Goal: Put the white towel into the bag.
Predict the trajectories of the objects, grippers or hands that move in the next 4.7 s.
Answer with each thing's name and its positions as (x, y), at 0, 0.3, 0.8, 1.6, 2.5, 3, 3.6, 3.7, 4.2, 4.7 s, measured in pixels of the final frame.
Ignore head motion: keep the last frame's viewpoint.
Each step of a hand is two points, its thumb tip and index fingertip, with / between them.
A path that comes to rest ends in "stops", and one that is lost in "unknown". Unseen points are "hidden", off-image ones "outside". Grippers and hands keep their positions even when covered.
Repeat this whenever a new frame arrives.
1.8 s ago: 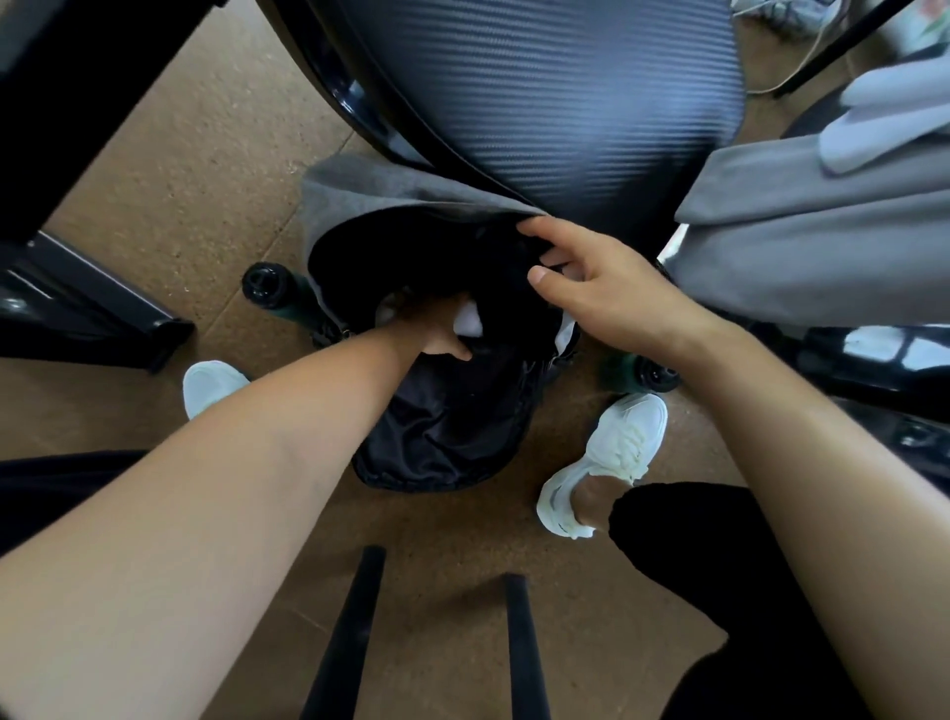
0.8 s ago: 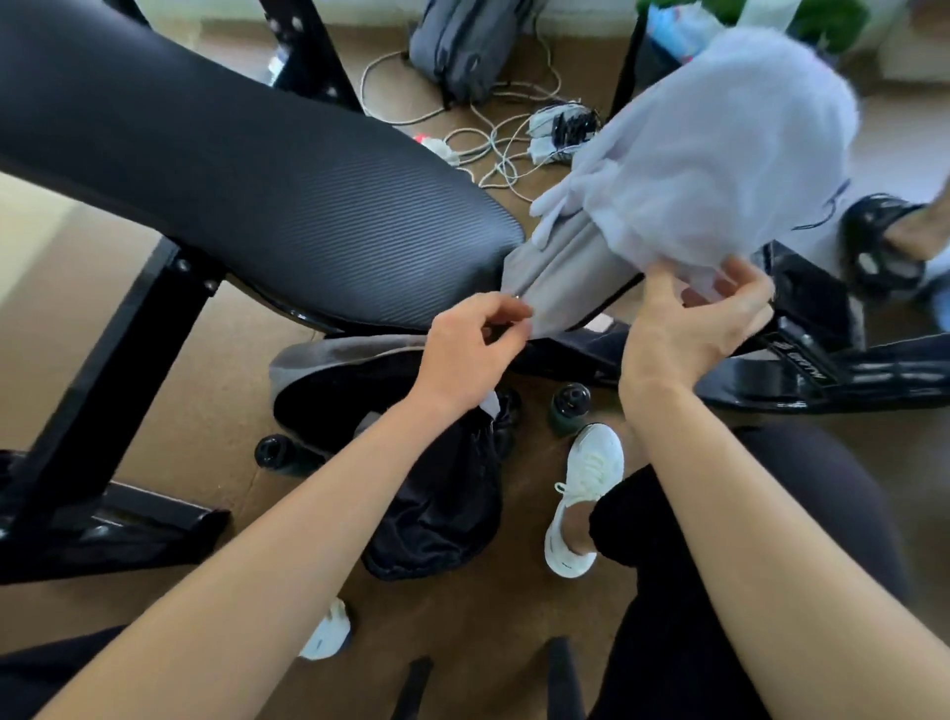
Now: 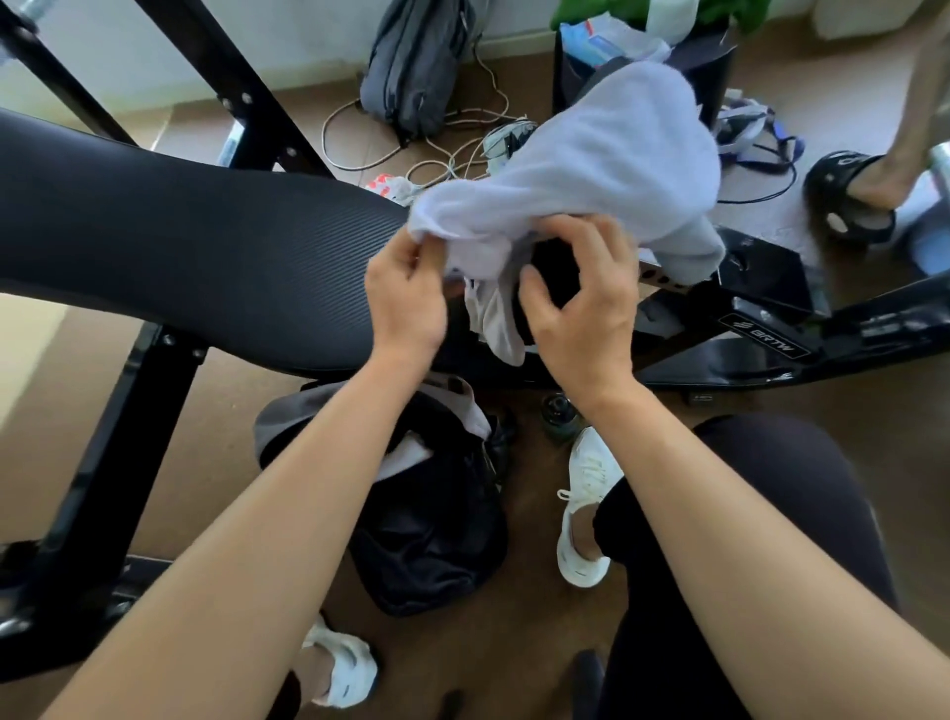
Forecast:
white towel: (586, 171) (465, 243) (383, 350) (405, 521) (351, 655) (344, 624) (375, 667) (354, 652) (335, 659) (322, 625)
gray towel: (675, 249) (648, 158) (469, 361) (498, 466) stops
left hand: (438, 226)/(458, 239) (356, 268)/(366, 252) (314, 357)/(317, 357) (272, 507)/(294, 518) (230, 676)/(273, 673) (237, 637)/(205, 599) (292, 624)/(287, 679) (281, 622)/(276, 681) (237, 657)/(286, 668) (131, 667)/(201, 632)
right hand: (533, 266)/(549, 229) (531, 276)/(565, 201) (482, 330)/(470, 280) (380, 529)/(388, 531) (329, 646)/(326, 641) (324, 568)/(336, 601) (329, 599)/(331, 596) (321, 634)/(318, 626) (296, 661)/(295, 653) (340, 599)/(370, 615)

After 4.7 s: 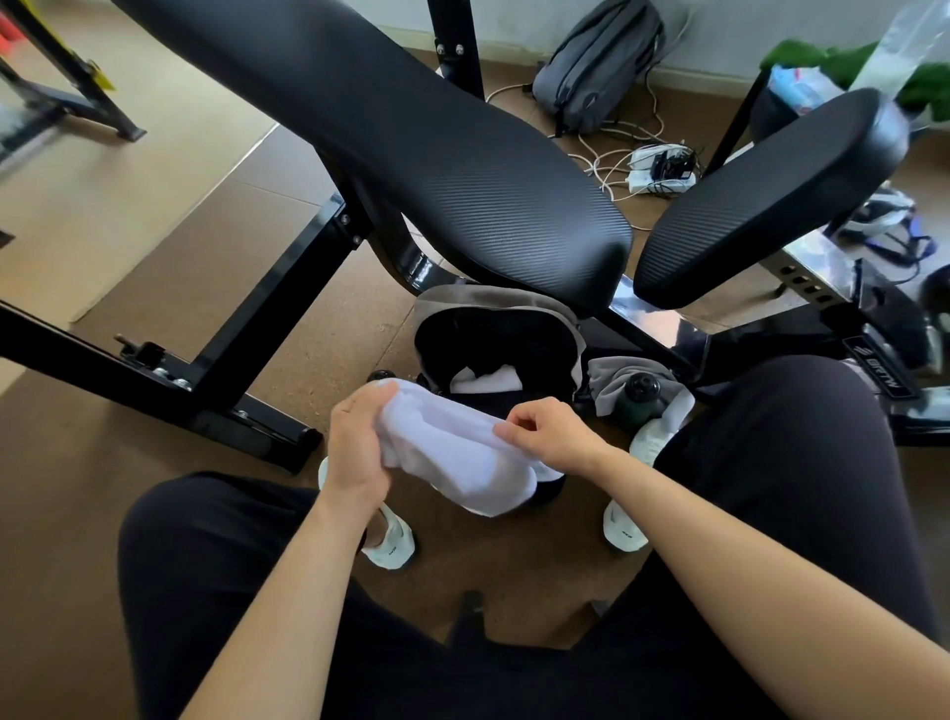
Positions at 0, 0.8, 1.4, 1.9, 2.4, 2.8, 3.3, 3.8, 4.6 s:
white towel: (460, 448) (467, 414) (529, 469) (483, 449) (499, 482) (499, 475) (487, 466) (454, 440) (488, 415)
left hand: (394, 384)/(420, 393) (358, 379)/(368, 387) (480, 441)/(475, 400) (478, 425)/(473, 415) (482, 418)/(494, 409) (499, 446)/(504, 414) (446, 403)/(455, 381) (346, 394)/(354, 376) (377, 394)/(388, 379)
right hand: (495, 425)/(514, 446) (574, 363)/(580, 379) (524, 423)/(503, 407) (507, 437)/(493, 416) (491, 429)/(507, 439) (489, 430)/(512, 445) (513, 473)/(530, 470) (554, 426)/(580, 434) (594, 374)/(598, 380)

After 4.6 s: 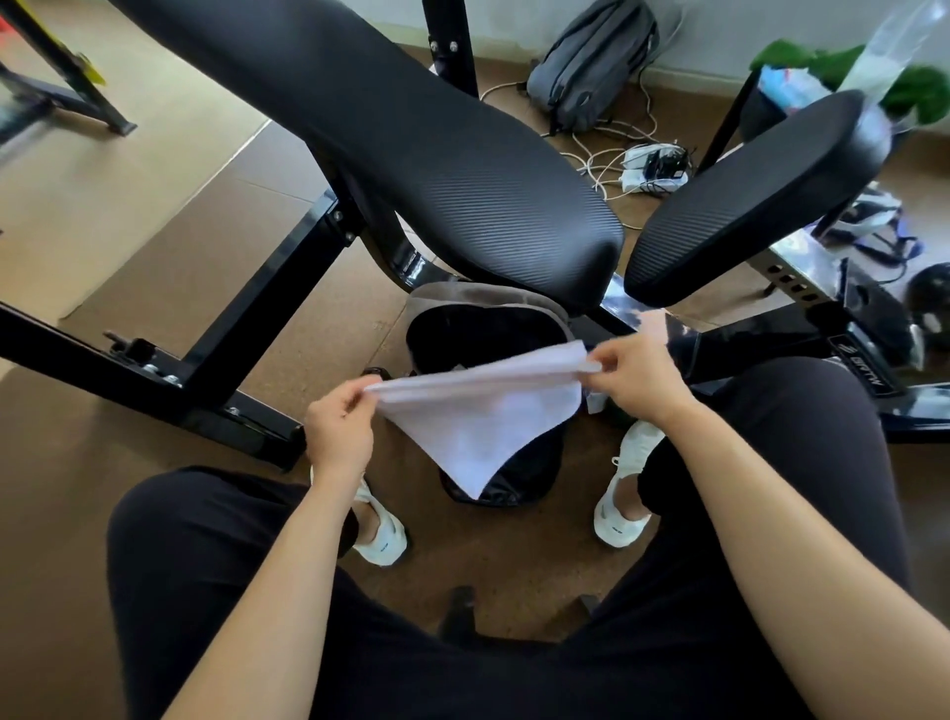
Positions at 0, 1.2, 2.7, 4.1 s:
white towel: (478, 411) (494, 454) (482, 431) (497, 400)
left hand: (368, 390)/(378, 375) (481, 427)/(479, 426) (463, 419)/(461, 411) (399, 382)/(408, 388)
right hand: (582, 371)/(587, 377) (495, 413)/(502, 423) (528, 421)/(518, 404) (591, 332)/(610, 364)

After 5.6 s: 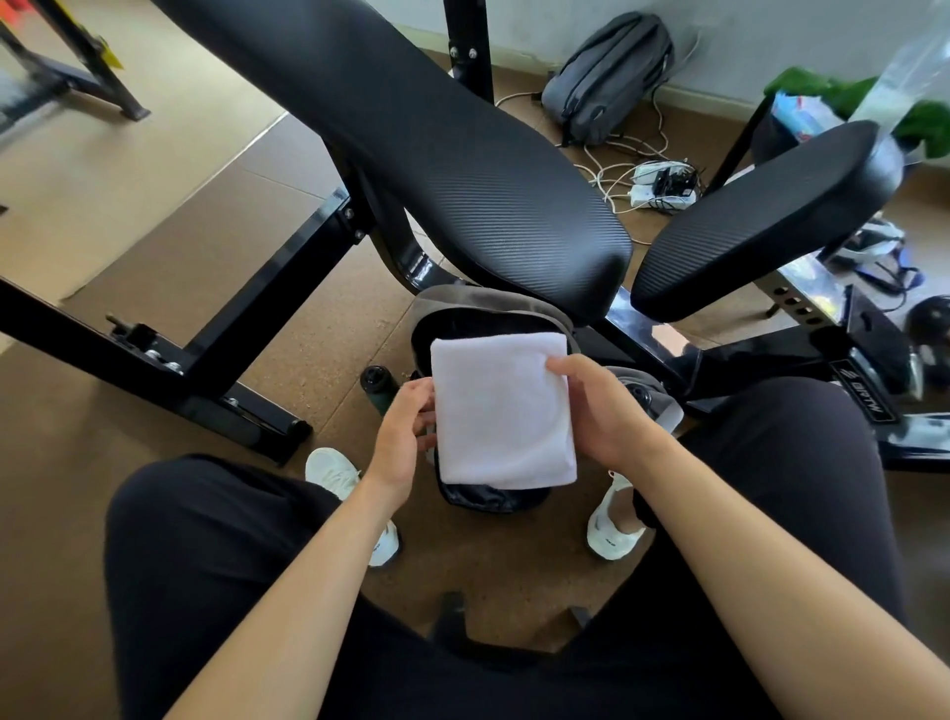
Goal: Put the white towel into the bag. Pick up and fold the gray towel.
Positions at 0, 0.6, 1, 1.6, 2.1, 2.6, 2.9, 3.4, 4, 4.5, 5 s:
white towel: (502, 411) (493, 440) (487, 428) (501, 429) (488, 407) (504, 360) (499, 366) (499, 375) (483, 375) stops
gray towel: (653, 393) (653, 393) (653, 393) (653, 393) (653, 393) (653, 393) (653, 393) (653, 393) (653, 393) (628, 371) (627, 376)
left hand: (428, 382)/(453, 388) (489, 441)/(450, 407) (470, 431)/(450, 397) (508, 432)/(488, 392) (497, 414)/(490, 364) (478, 381)/(506, 371) (488, 393)/(504, 381) (513, 401)/(493, 363) (538, 394)/(540, 385) (609, 414)/(612, 394) (600, 417)/(604, 401)
right hand: (546, 369)/(520, 370) (507, 404)/(511, 405) (514, 394)/(493, 406) (514, 388)/(499, 395) (519, 362)/(516, 353) (546, 318)/(533, 305) (545, 323)/(532, 303) (549, 325)/(534, 299) (622, 352)/(606, 344) (668, 411)/(668, 407) (681, 405)/(677, 405)

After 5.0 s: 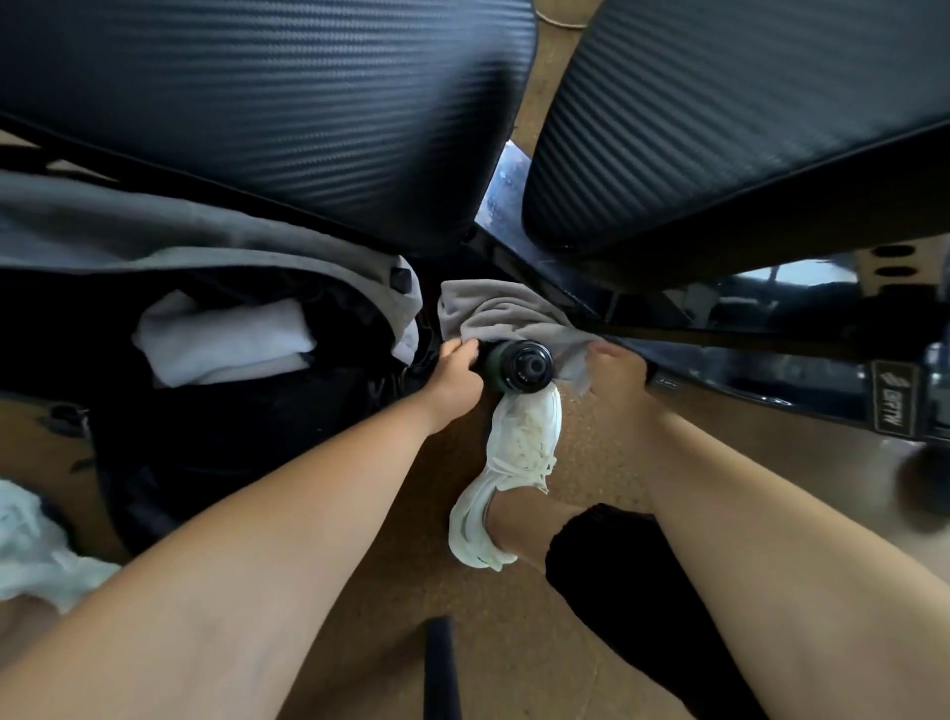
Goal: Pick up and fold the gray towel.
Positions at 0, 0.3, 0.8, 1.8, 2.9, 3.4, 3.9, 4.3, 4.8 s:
gray towel: (512, 316) (542, 315) (451, 448) outside outside outside outside outside outside
left hand: (467, 384)/(476, 346) (482, 362)/(490, 311) (299, 514)/(293, 501) unknown
right hand: (588, 358)/(582, 351) (639, 323)/(640, 315) (632, 431)/(602, 373) outside outside unknown

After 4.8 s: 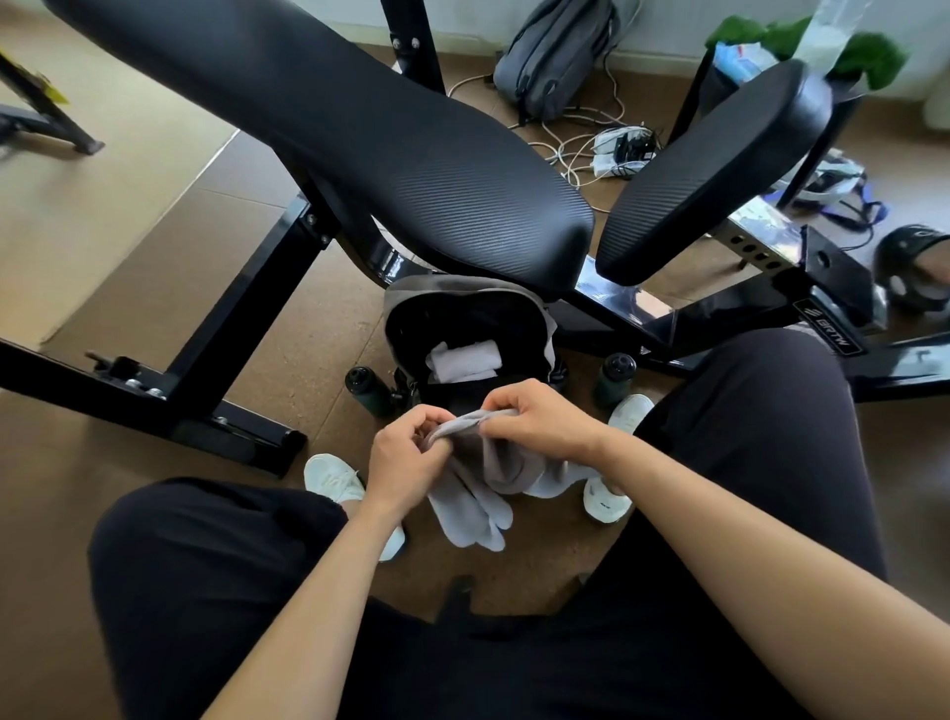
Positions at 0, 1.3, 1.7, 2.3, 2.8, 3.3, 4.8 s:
gray towel: (490, 472) (498, 431) (501, 462) (481, 481) (494, 444) (508, 457) (460, 410)
left hand: (444, 439)/(456, 425) (441, 407)/(449, 426) (467, 422)/(478, 434) (455, 410)/(483, 417) (440, 421)/(456, 430) (446, 456)/(444, 461) (356, 415)/(365, 394)
right hand: (484, 426)/(485, 436) (549, 347)/(555, 366) (478, 398)/(467, 408) (465, 462)/(447, 390) (492, 404)/(472, 409) (521, 397)/(499, 412) (545, 351)/(543, 346)

